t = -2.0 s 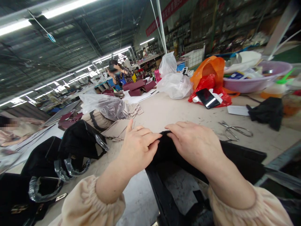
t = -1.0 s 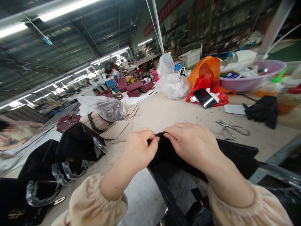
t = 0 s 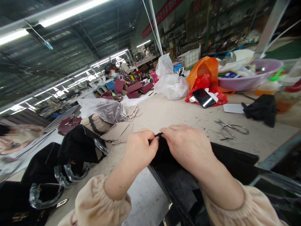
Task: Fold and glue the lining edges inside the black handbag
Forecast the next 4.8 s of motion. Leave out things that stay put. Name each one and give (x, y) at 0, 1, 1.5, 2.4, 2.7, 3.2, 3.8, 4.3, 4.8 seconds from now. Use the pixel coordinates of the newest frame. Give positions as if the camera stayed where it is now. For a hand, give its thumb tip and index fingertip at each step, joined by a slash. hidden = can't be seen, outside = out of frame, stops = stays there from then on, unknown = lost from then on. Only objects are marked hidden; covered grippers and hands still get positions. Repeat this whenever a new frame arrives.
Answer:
black handbag with plastic-wrapped handles: (183, 175) (181, 171) (181, 171) (179, 171) (176, 169) (177, 169) (176, 168) (176, 167) (177, 171)
left hand: (156, 138)/(154, 147) (150, 143)/(150, 147) (148, 141)/(148, 148) (149, 142)/(147, 148) (149, 148)/(147, 148) (145, 144)/(146, 146) (145, 143)/(147, 146) (150, 151)/(147, 146) (148, 143)/(149, 147)
right hand: (168, 136)/(166, 138) (165, 135)/(164, 139) (165, 136)/(165, 141) (158, 139)/(162, 143) (158, 138)/(162, 142) stops

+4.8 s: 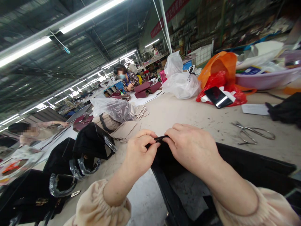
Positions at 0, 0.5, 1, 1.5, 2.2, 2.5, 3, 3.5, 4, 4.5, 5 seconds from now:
black handbag with plastic-wrapped handles: (189, 175) (189, 176) (190, 174) (187, 174) (185, 173) (180, 174) (181, 171) (182, 168) (187, 166) (191, 168) (191, 167)
left hand: (157, 143)/(159, 148) (156, 141)/(157, 147) (156, 141)/(155, 147) (156, 143)/(155, 146) (148, 150)/(147, 137) (147, 148)/(149, 144) (152, 141)/(154, 145) (153, 140)/(149, 148) (157, 139)/(156, 133) (160, 137)/(161, 139) (160, 135)/(160, 138)
right hand: (169, 137)/(172, 141) (169, 138)/(172, 142) (167, 139)/(170, 141) (167, 139)/(170, 143) (167, 139)/(171, 144) (167, 142)/(170, 146) (169, 138)/(172, 143) (169, 136)/(173, 139) (170, 133)/(174, 135) (170, 132)/(173, 133) (170, 132)/(169, 127)

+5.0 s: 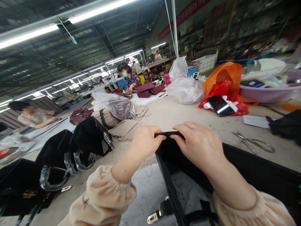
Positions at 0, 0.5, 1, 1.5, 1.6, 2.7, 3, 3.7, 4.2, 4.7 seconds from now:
black handbag with plastic-wrapped handles: (195, 172) (192, 174) (193, 174) (192, 174) (192, 174) (191, 175) (191, 175) (188, 176) (189, 174) (193, 172)
left hand: (164, 137)/(164, 140) (161, 137)/(162, 140) (160, 139)/(161, 134) (159, 138)/(163, 138) (159, 138)/(164, 138) (159, 141)/(162, 144) (159, 142)/(163, 143) (158, 140)/(163, 141) (158, 139)/(161, 138) (161, 139)/(163, 135)
right hand: (176, 134)/(175, 129) (170, 139)/(165, 137) (170, 138)/(167, 137) (170, 138)/(166, 137) (170, 138)/(167, 137) (170, 138)/(165, 140) (170, 138)/(166, 141) (168, 136)/(167, 138) (170, 137)/(170, 131) (171, 139)/(170, 136)

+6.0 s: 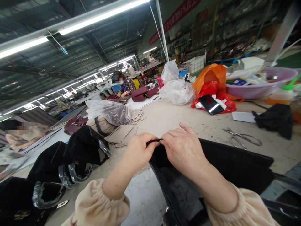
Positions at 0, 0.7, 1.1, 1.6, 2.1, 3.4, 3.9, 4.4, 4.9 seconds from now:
black handbag with plastic-wrapped handles: (186, 177) (188, 174) (187, 174) (188, 175) (187, 180) (182, 187) (187, 182) (188, 180) (194, 175)
left hand: (158, 143)/(161, 144) (155, 149)/(156, 148) (149, 146)/(150, 154) (154, 148)/(149, 157) (154, 148)/(147, 153) (150, 147)/(155, 148) (154, 146)/(149, 154) (154, 145)/(145, 153) (165, 146)/(163, 142)
right hand: (165, 140)/(165, 143) (169, 139)/(169, 143) (168, 138)/(169, 143) (168, 139)/(169, 142) (167, 140)/(168, 144) (159, 144)/(158, 145) (167, 141)/(169, 148) (174, 141)/(173, 147) (213, 161)/(207, 144)

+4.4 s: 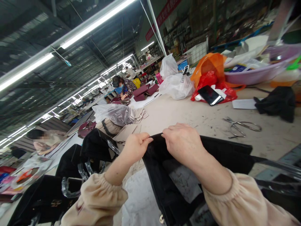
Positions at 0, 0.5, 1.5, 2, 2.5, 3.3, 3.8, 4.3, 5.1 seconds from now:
black handbag with plastic-wrapped handles: (181, 166) (186, 162) (194, 161) (190, 156) (173, 185) hidden hidden hidden hidden
left hand: (151, 139)/(144, 147) (160, 139)/(160, 136) (165, 129)/(159, 135) outside outside unknown
right hand: (168, 135)/(168, 139) (202, 148)/(197, 134) (231, 148)/(235, 155) (218, 143)/(232, 152) (212, 191)/(192, 151) unknown

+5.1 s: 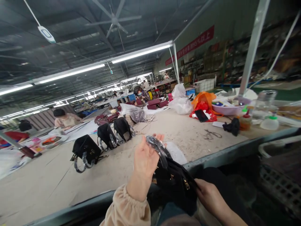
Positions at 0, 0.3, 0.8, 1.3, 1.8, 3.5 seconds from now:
black handbag with plastic-wrapped handles: (175, 179) (176, 184) (175, 178) (175, 166) (177, 170) (201, 177)
left hand: (144, 136)/(153, 135) (152, 141)/(158, 142) (149, 144)/(156, 143) (135, 148)/(136, 151) (133, 150)/(132, 153) (149, 158)/(152, 169)
right hand: (192, 182)/(192, 189) (193, 193)/(191, 196) (189, 181)/(183, 172) (198, 183)/(195, 177) (204, 182)/(201, 177) (239, 205)/(230, 182)

